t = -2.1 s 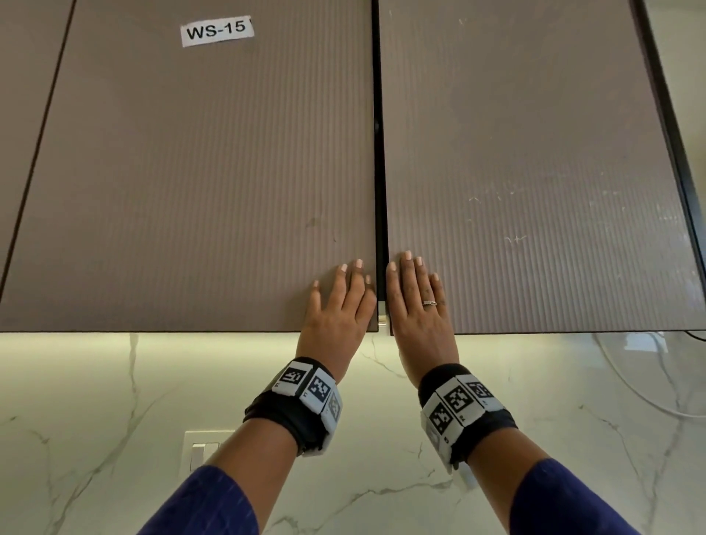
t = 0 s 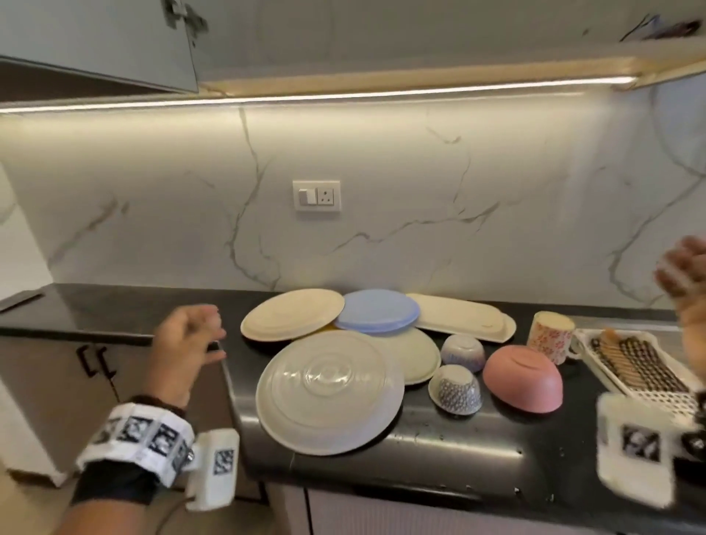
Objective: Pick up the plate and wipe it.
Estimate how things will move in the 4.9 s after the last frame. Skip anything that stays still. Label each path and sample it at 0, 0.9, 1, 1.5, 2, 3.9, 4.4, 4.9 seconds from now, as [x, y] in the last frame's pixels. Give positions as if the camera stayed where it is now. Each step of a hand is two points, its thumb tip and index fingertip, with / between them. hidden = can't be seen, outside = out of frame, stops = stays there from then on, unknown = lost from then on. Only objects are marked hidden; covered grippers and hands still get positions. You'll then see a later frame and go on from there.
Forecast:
white plate with rose pattern: [330, 390] [330, 390] [328, 391] [337, 374] [368, 245] hidden hidden [407, 325]
brown checkered cloth: [634, 362] [634, 362] [634, 362] [634, 362] [634, 362] hidden hidden [407, 305]

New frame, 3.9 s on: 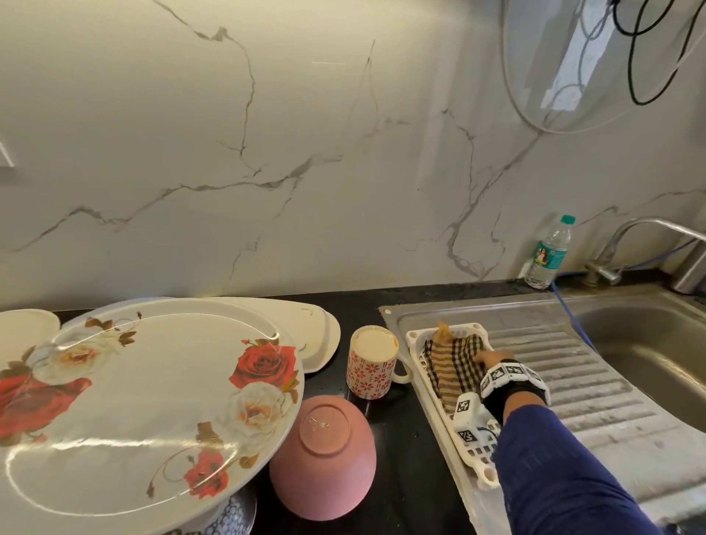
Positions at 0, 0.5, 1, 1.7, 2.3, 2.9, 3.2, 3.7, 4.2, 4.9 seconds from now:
white plate with rose pattern: hidden hidden [14, 492] outside outside outside [27, 458] outside outside outside
brown checkered cloth: hidden hidden [125, 365] [142, 300] outside [196, 330] [45, 339] [166, 420] [6, 461] [134, 383]

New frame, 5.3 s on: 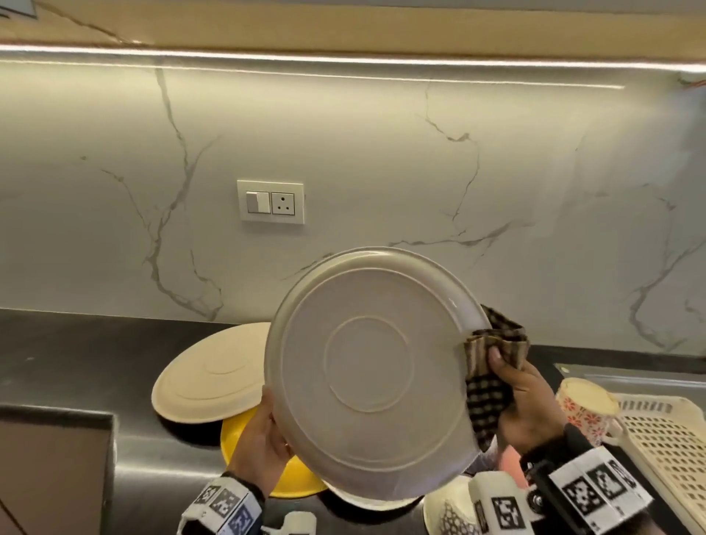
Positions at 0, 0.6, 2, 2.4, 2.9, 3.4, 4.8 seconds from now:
white plate with rose pattern: [379, 373] [403, 391] [398, 361] [403, 360] [378, 341] [380, 346] [407, 343]
brown checkered cloth: [494, 370] [340, 404] [372, 421] [401, 291] [392, 405] [423, 345] [476, 231]
left hand: [269, 385]/[301, 389] [307, 347]/[347, 342] [291, 323]/[319, 326] [304, 325]/[336, 324] [274, 311]/[304, 309] [284, 322]/[310, 316] [330, 334]/[325, 354]
right hand: [495, 359]/[477, 344] [334, 447]/[317, 385] [338, 489]/[333, 399] [389, 313]/[404, 250] [376, 434]/[386, 364] [414, 368]/[438, 308] [488, 188]/[475, 231]

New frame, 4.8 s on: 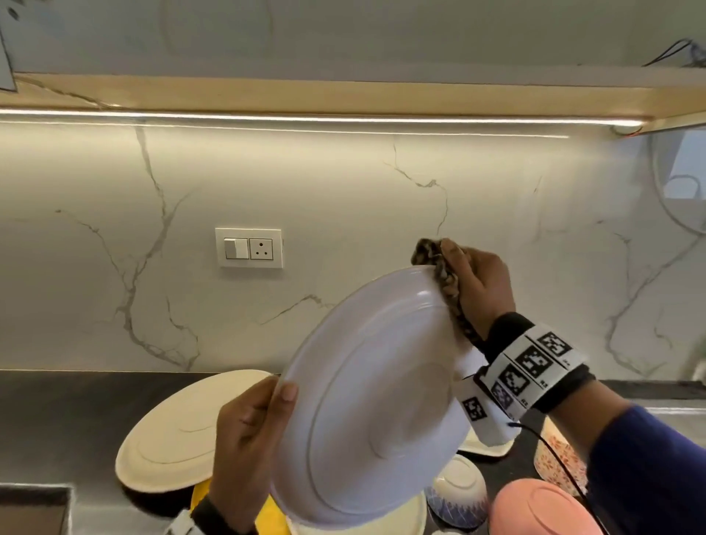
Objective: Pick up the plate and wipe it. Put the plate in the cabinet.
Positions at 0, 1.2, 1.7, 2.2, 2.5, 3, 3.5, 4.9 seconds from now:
white plate with rose pattern: [377, 397] [405, 398] [401, 394] [396, 351] [391, 350] [357, 340] [312, 378] [285, 339]
brown checkered cloth: [441, 278] [408, 320] [414, 312] [517, 329] [502, 391] [422, 455] outside outside
left hand: [296, 396]/[296, 412] [379, 370]/[387, 371] [372, 354]/[387, 350] [286, 343]/[301, 351] [282, 344]/[296, 346] [323, 397]/[307, 357] [255, 454]/[266, 425] [133, 419]/[64, 303]
right hand: [447, 239]/[442, 276] [379, 301]/[395, 317] [390, 288]/[397, 300] [515, 279]/[497, 296] [516, 341]/[482, 353] [437, 400]/[405, 408] [360, 461]/[318, 495] [426, 347]/[416, 304]

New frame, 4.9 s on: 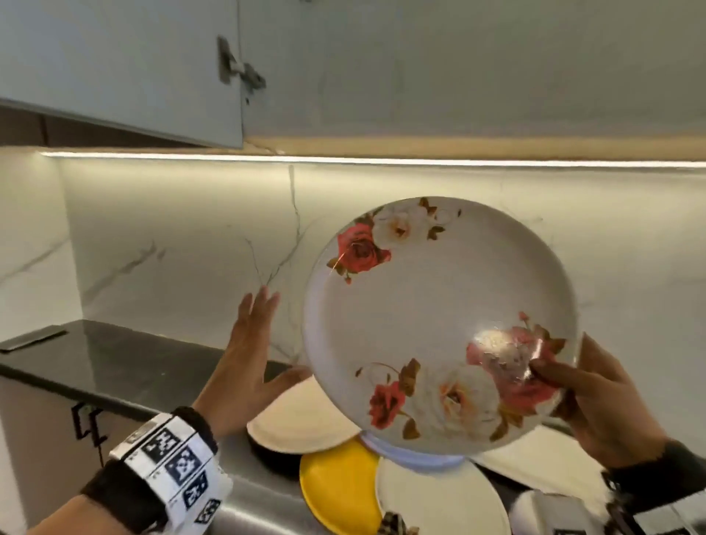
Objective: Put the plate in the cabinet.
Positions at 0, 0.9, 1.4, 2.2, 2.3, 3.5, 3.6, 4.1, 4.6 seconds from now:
white plate with rose pattern: [441, 325] [378, 33] [367, 54] [368, 93] [366, 93] [369, 87] stops
left hand: [317, 370]/[283, 290] [297, 137]/[282, 79] [310, 149]/[301, 143] [304, 134]/[300, 138] [304, 134]/[299, 137] [303, 136]/[298, 138] [303, 136]/[298, 138] [307, 153]/[295, 142] [304, 172]/[288, 137]
right hand: [533, 358]/[525, 325] [466, 45]/[469, 34] [429, 39]/[440, 31] [426, 69]/[441, 64] [428, 74]/[437, 74] [426, 89]/[451, 49] [430, 82]/[455, 48] [457, 79]/[468, 49] [443, 79]/[444, 54]

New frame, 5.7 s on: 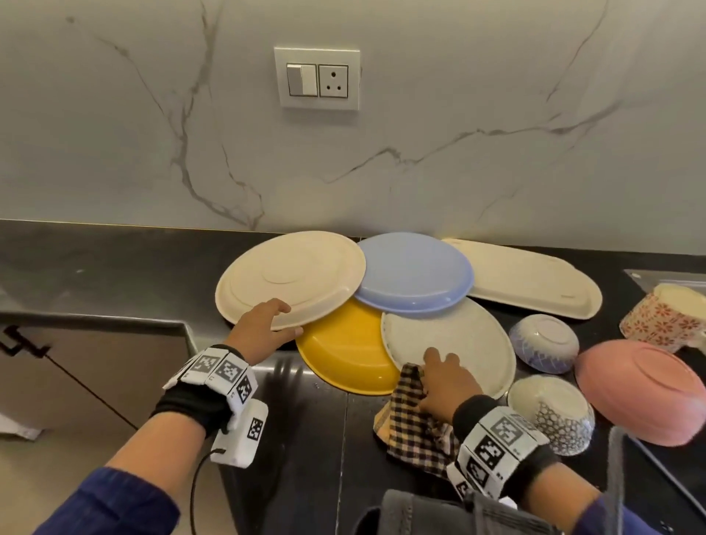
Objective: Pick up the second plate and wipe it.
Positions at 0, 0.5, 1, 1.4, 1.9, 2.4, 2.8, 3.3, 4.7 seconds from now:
brown checkered cloth: [414, 425] [391, 302] [357, 251] [358, 256] [402, 238] [612, 281] outside [511, 465] [635, 316]
cream plate with colorful leaf rim: [290, 279] [287, 279] [283, 278] [277, 278] [298, 211] [469, 270] [471, 390] [546, 406] [547, 322]
left hand: [299, 327]/[289, 309] [253, 311]/[244, 305] [231, 299]/[222, 303] [223, 302]/[226, 294] [221, 254]/[219, 229] [319, 264]/[381, 286] [368, 353]/[390, 342] [409, 377]/[464, 368] [419, 301]/[446, 279]
right hand: [415, 397]/[423, 361] [399, 274]/[392, 290] [365, 234]/[363, 241] [363, 234]/[368, 250] [417, 210]/[397, 219] [668, 250]/[587, 227] outside/[697, 264] outside/[455, 472] [629, 362]/[624, 306]

